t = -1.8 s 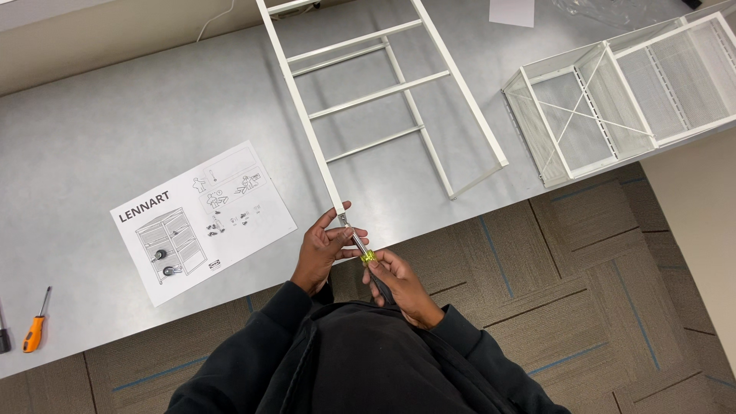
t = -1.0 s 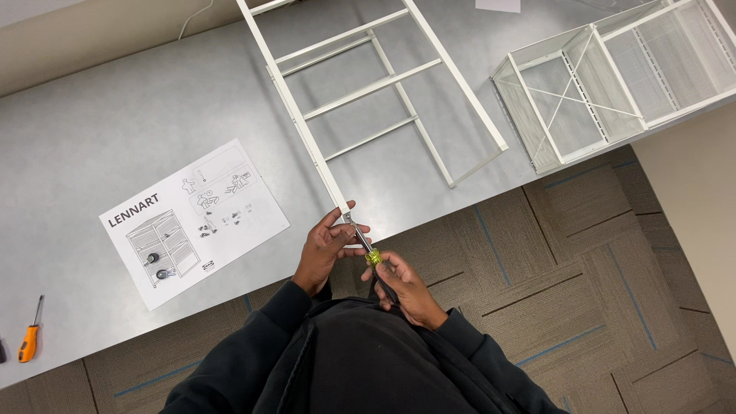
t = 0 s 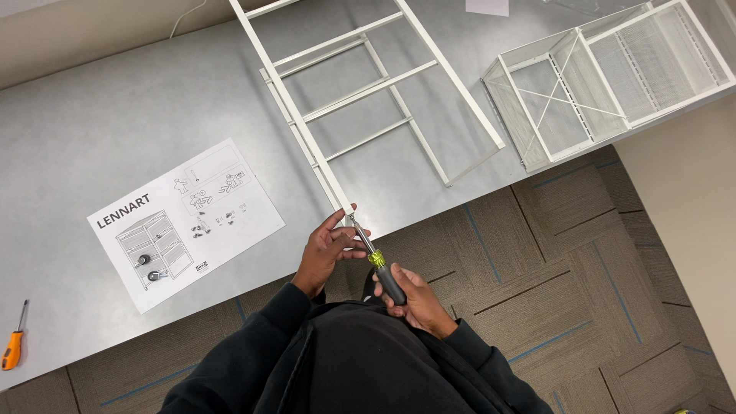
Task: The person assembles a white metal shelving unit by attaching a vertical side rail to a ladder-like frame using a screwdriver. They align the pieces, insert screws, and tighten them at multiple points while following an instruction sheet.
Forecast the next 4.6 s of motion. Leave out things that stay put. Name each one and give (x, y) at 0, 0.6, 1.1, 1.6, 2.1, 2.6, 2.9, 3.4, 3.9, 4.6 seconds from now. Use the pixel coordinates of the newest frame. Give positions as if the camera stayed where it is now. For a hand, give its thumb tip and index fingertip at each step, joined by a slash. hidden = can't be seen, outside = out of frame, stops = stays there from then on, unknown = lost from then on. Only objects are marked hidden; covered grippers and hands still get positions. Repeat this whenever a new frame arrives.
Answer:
screwdriver with black and yellow-green handle: (376, 259) (376, 260) (379, 259) (379, 260) (379, 260) (380, 260) (378, 261) (381, 262) (375, 257) (358, 250)
small metal screw: (351, 217) (352, 217) (353, 218) (353, 218) (353, 217) (353, 218) (354, 218) (353, 218) (347, 210) (323, 195)
left hand: (353, 233)/(353, 207) (349, 231)/(350, 208) (348, 232)/(349, 211) (347, 232)/(348, 211) (346, 232)/(348, 212) (346, 232)/(349, 213) (345, 232)/(348, 213) (331, 239)/(337, 224) (250, 240)/(252, 232) (245, 230)/(245, 226)
right hand: (390, 265)/(378, 277) (381, 277)/(384, 275) (383, 281)/(389, 279) (385, 277)/(389, 277) (384, 275)/(387, 276) (383, 279)/(387, 278) (390, 270)/(382, 280) (382, 279)/(391, 278) (389, 255)/(370, 283) (371, 251)/(353, 277)

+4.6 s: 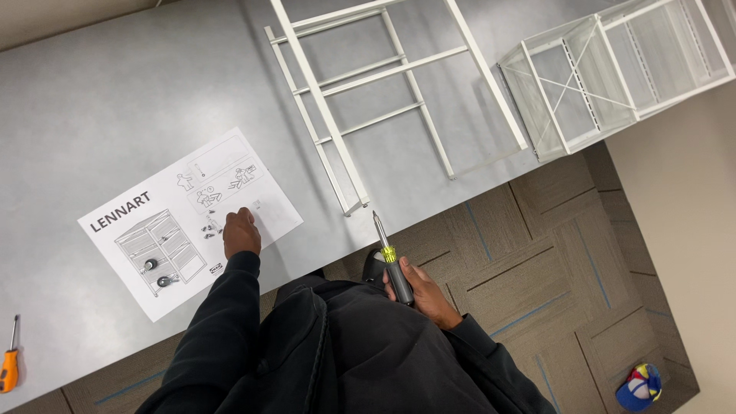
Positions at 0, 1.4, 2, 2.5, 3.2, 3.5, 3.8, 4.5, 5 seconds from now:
screwdriver with black and yellow-green handle: (389, 254) (470, 269) (480, 249) (496, 236) (537, 222) (545, 214) (543, 208) (516, 201) (515, 197)
small metal screw: hidden (439, 235) (441, 222) (460, 211) (502, 203) (502, 202) (498, 191) (496, 161) (496, 158)
left hand: (249, 226)/(250, 222) (438, 232)/(438, 229) (443, 218)/(442, 217) (463, 212)/(461, 209) (501, 206)/(500, 199) (501, 203)/(503, 197) (500, 189)/(498, 186) (501, 162)/(500, 158) (500, 157)/(501, 156)
right hand: (403, 255)/(384, 281) (478, 283)/(475, 284) (483, 266)/(492, 252) (501, 249)/(505, 240) (548, 227)/(540, 221) (554, 222)/(551, 209) (556, 213)/(547, 203) (532, 205)/(510, 206) (531, 202)/(505, 205)

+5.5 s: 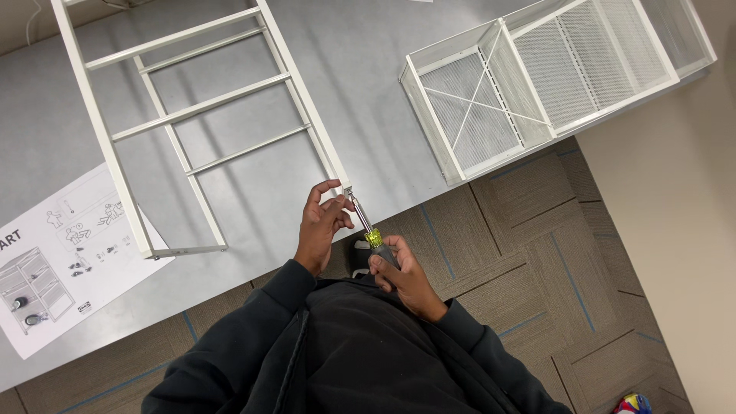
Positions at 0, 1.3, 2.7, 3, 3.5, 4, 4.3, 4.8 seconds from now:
left hand: (340, 198)/(339, 185) (352, 210)/(352, 183) (351, 210)/(352, 183) (351, 207)/(351, 181) (349, 204)/(350, 180) (339, 182)/(356, 179) stops
right hand: (374, 257)/(379, 245) (370, 254)/(373, 248) (383, 239)/(372, 239) (382, 239)/(373, 237) (377, 244)/(374, 241) (381, 239)/(366, 241) (368, 249)/(384, 236) (364, 249)/(378, 239)

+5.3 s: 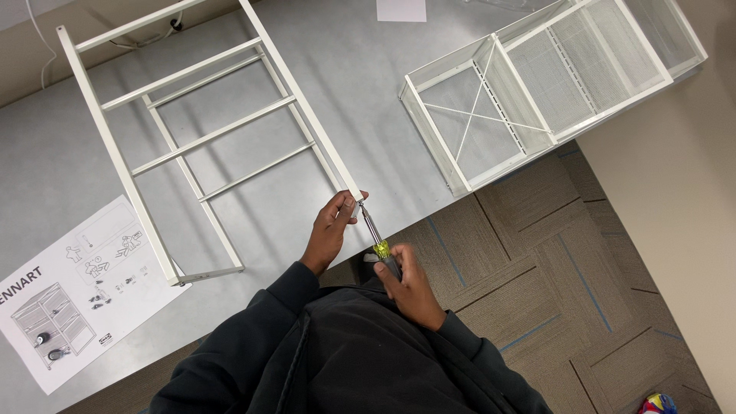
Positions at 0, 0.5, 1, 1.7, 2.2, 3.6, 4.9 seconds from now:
left hand: (351, 199)/(365, 195) (349, 201)/(364, 195) (350, 202)/(364, 195) (345, 197)/(355, 185) stops
right hand: (380, 264)/(387, 259) (379, 268)/(394, 255) (374, 272)/(389, 264) (374, 273)/(387, 256) (393, 264)/(380, 257) (391, 253)/(380, 264) (393, 254)/(370, 274)

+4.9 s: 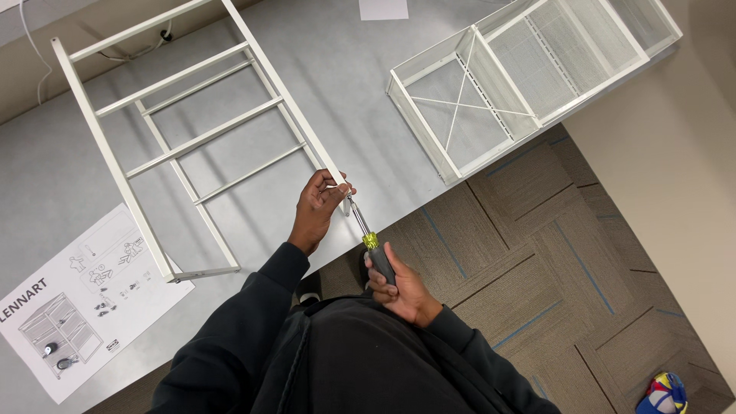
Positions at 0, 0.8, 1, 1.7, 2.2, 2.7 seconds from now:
screwdriver with black and yellow-green handle: (370, 240) (372, 239) (378, 235) (374, 238) (375, 240) (358, 267)
left hand: (346, 186)/(344, 177) (347, 185)/(344, 175) (348, 185)/(344, 175) (350, 185)/(346, 175) (351, 186)/(347, 176) (307, 236)/(297, 202)
right hand: (388, 241)/(367, 262) (359, 262)/(380, 245) (383, 246)/(388, 235) (390, 244)/(372, 242) (391, 244)/(372, 244) (351, 277)/(353, 282)

